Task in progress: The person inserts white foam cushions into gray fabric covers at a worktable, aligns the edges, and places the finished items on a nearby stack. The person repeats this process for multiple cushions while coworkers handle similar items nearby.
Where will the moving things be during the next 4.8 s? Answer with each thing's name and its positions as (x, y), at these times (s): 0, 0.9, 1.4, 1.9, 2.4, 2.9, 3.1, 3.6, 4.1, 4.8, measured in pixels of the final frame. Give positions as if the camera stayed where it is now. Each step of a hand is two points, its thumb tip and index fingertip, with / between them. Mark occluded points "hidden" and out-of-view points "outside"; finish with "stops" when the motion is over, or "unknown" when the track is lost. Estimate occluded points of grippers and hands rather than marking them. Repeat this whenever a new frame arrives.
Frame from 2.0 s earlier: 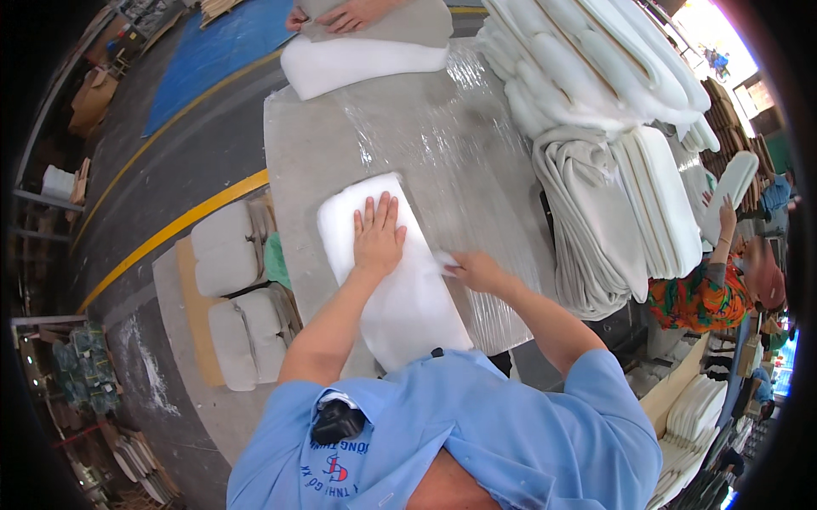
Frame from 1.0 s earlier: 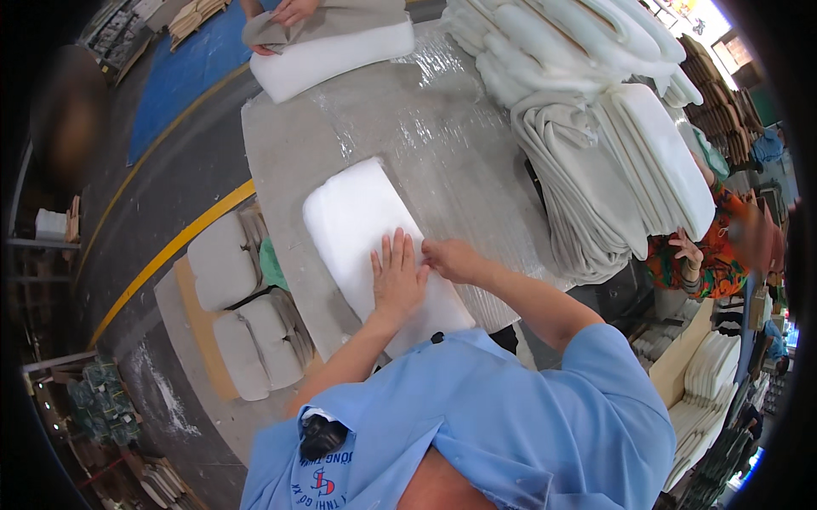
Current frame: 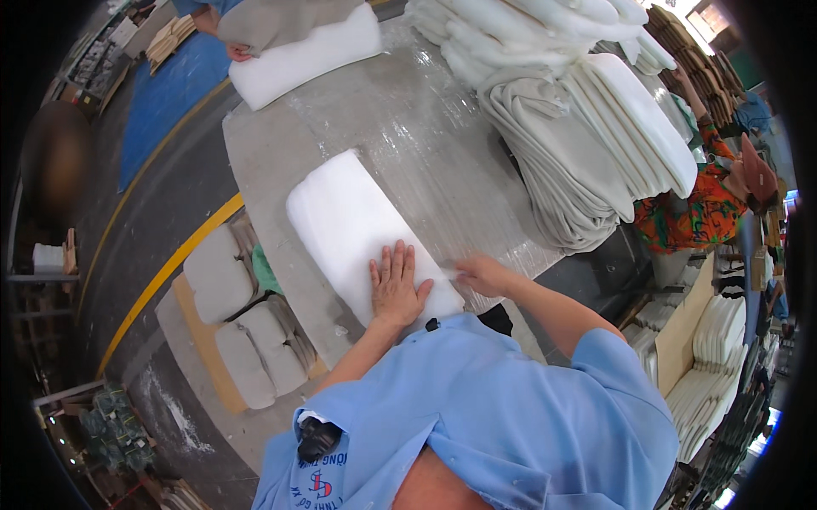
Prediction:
wad of white foam scraps: (451, 273) (474, 264) (490, 263) (504, 253) (469, 212) (383, 180) (392, 179) (389, 179) (385, 180) hidden
right hand: (456, 282)/(457, 273) (468, 271)/(471, 263) (484, 267)/(488, 258) (493, 257)/(501, 252) (457, 213)/(466, 217) (348, 147)/(371, 155) (356, 148)/(367, 161) (383, 145)/(385, 152) (358, 152)/(363, 159) (375, 154)/(387, 160)

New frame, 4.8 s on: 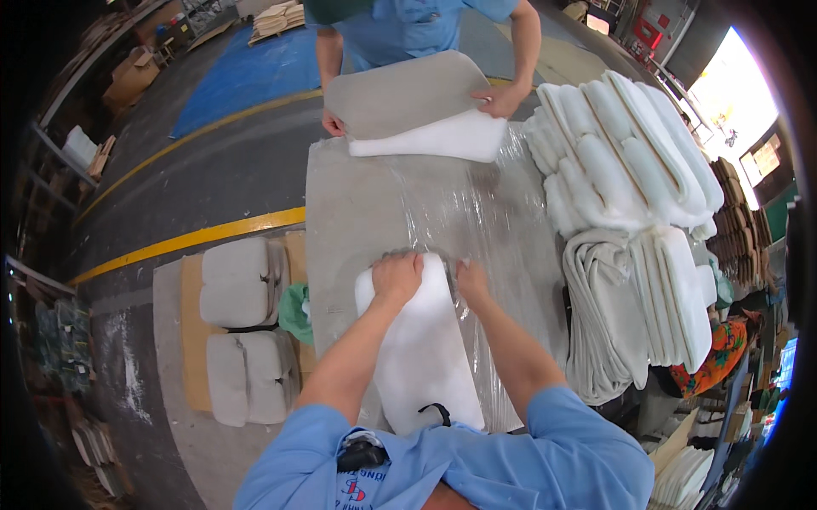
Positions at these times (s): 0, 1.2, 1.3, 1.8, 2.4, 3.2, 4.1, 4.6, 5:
wad of white foam scraps: hidden hidden hidden hidden hidden (561, 371) (550, 460) (509, 468) (423, 458)
left hand: (418, 256)/(410, 260) (417, 257)/(409, 263) (425, 257)/(419, 262) (434, 252)/(426, 257) (417, 255)/(410, 261) (468, 338)/(462, 324) (484, 422)/(492, 404) (513, 460)/(524, 464) (424, 455)/(431, 442)
right hand: (448, 260)/(454, 267) (441, 259)/(446, 269) (450, 274)/(460, 279) (453, 258)/(453, 268) (466, 266)/(467, 270) (558, 360)/(550, 371) (573, 440)/(559, 446) (518, 464)/(516, 442) (429, 471)/(424, 435)

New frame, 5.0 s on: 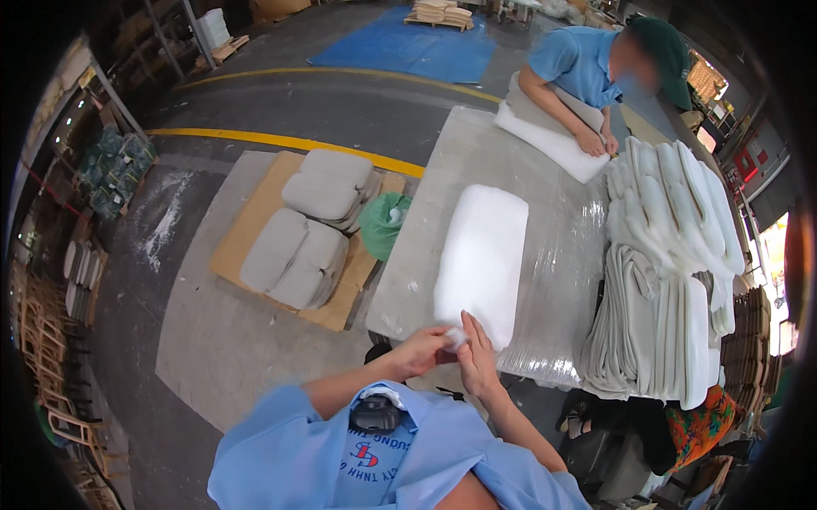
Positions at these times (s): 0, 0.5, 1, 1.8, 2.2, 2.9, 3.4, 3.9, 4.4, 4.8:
wad of white foam scraps: (454, 338) (368, 237) hidden hidden hidden hidden hidden hidden hidden hidden
left hand: (457, 336)/(465, 332) (368, 235)/(366, 230) (403, 217)/(404, 215) (409, 211)/(414, 211) (371, 244)/(373, 243) (372, 310)/(375, 304) (382, 307)/(389, 301) (370, 335)/(374, 335) (433, 344)/(431, 353) (457, 338)/(454, 345)
right hand: (459, 344)/(467, 314) (474, 229)/(483, 211) (473, 241)/(484, 220) (462, 234)/(474, 213) (462, 223)/(477, 206) outside outside (526, 339)/(518, 339) (547, 268)/(540, 273) (503, 199)/(504, 196)

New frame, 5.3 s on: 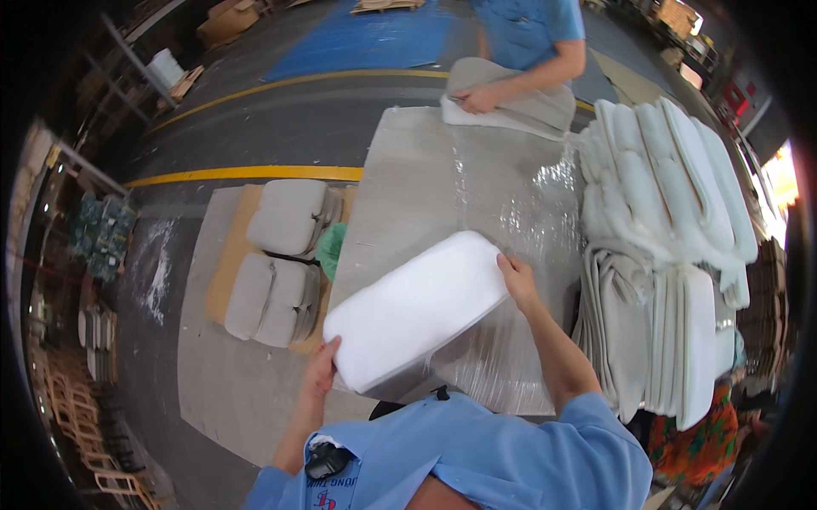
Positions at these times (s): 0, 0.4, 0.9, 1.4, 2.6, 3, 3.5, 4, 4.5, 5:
white foam cushion: (415, 310) (427, 335) (427, 336) (425, 338) (427, 361) (428, 365) (437, 365) (438, 373) (432, 372) (426, 371)
left hand: (340, 337)/(344, 329) (348, 320)/(355, 318) (359, 308)/(342, 291) (359, 310)/(338, 296) (325, 315)/(335, 330) (421, 400)/(437, 364) (416, 383)/(438, 355) (419, 396)/(432, 370) (413, 394)/(436, 372) (418, 391)/(439, 368)
right hand: (496, 256)/(496, 260) (509, 348)/(515, 346) (472, 333)/(488, 310) (466, 332)/(485, 305) (542, 358)/(524, 349) (530, 367)/(516, 361) (489, 357)/(482, 357) (593, 318)/(611, 310) (523, 353)/(528, 352) (514, 344)/(519, 348)

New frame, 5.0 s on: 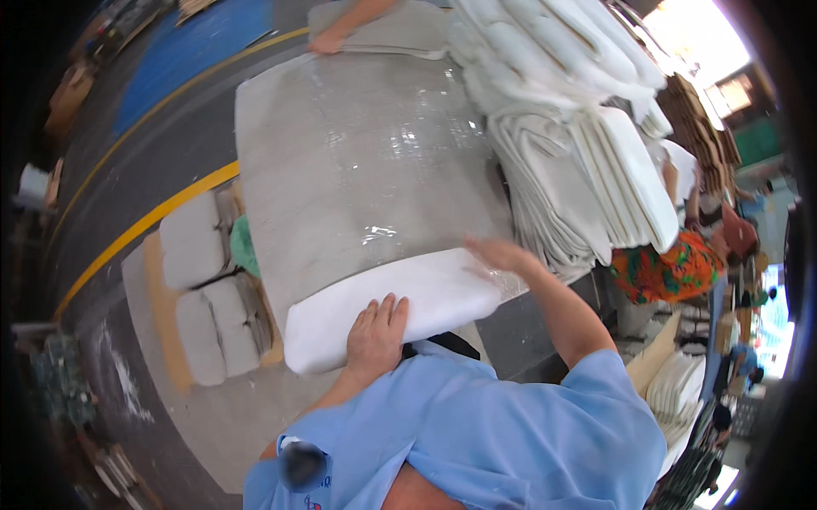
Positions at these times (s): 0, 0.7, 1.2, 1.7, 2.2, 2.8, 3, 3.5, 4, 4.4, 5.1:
white foam cushion: (393, 306) (391, 301) (404, 298) (408, 295) (411, 292) (411, 296) (406, 295) (397, 306) stops
gray fabric cover: (564, 181) (564, 181) (564, 181) (564, 181) (577, 192) (588, 199) (548, 201) (502, 229) (449, 166) (415, 195) (434, 212)
left hand: (397, 331)/(405, 298) (406, 328)/(404, 295) (396, 323)/(398, 294) (392, 321)/(396, 294) (392, 321)/(396, 287) (394, 321)/(395, 285) (395, 329)/(395, 288) (406, 237)/(410, 189) (349, 187)/(346, 188) (350, 245)/(356, 240) (387, 249)/(398, 241)
right hand: (465, 242)/(471, 245) (436, 227)/(423, 240) (441, 213)/(418, 223) (443, 257)/(446, 252) (526, 163)/(531, 159) (543, 164)/(541, 164) (485, 216)/(486, 211) (467, 291)/(464, 281) (539, 146)/(525, 142) (482, 173)/(478, 168) (492, 202)/(488, 194)

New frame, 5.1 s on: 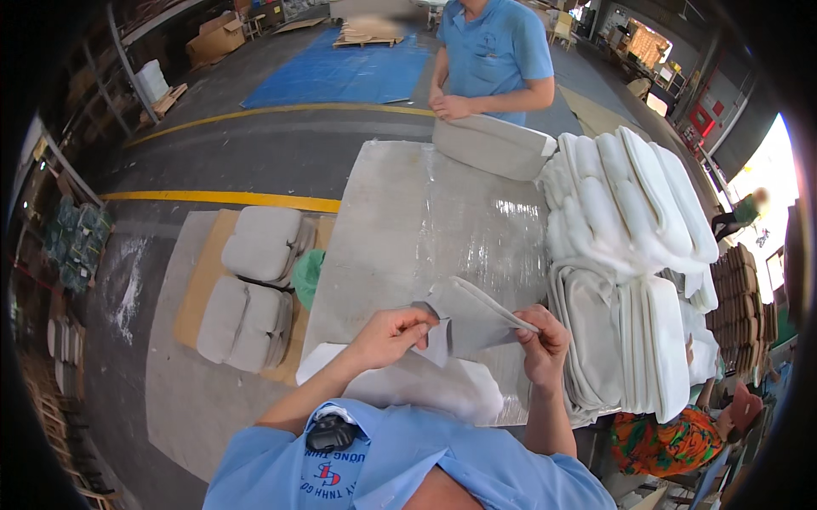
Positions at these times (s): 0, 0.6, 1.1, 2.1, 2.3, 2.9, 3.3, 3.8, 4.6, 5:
white foam cushion: (402, 381) (402, 381) (402, 381) (402, 381) (402, 381) (402, 381) (402, 381) (398, 380) (389, 372) (381, 389)
gray fabric cover: (470, 321) (455, 371) (447, 241) (464, 304) (465, 304) (463, 305) (404, 266) (262, 274) (192, 285) (203, 274)
left hand: (422, 336)/(433, 333) (454, 363)/(467, 369) (364, 169)/(394, 155) (407, 288)/(432, 264) (418, 273)/(438, 261) (411, 291)/(441, 279) (323, 238)/(358, 222) (196, 261)/(216, 234) (165, 239)/(175, 217) (213, 213)/(227, 200)
right hand: (515, 328)/(514, 321) (499, 330)/(495, 322) (492, 358)/(485, 342) (528, 272)/(517, 269) (525, 277)/(514, 274) (521, 263)/(510, 262) (497, 315)/(506, 283) (475, 419)/(464, 390) (473, 399)/(470, 382) (461, 416)/(459, 394)

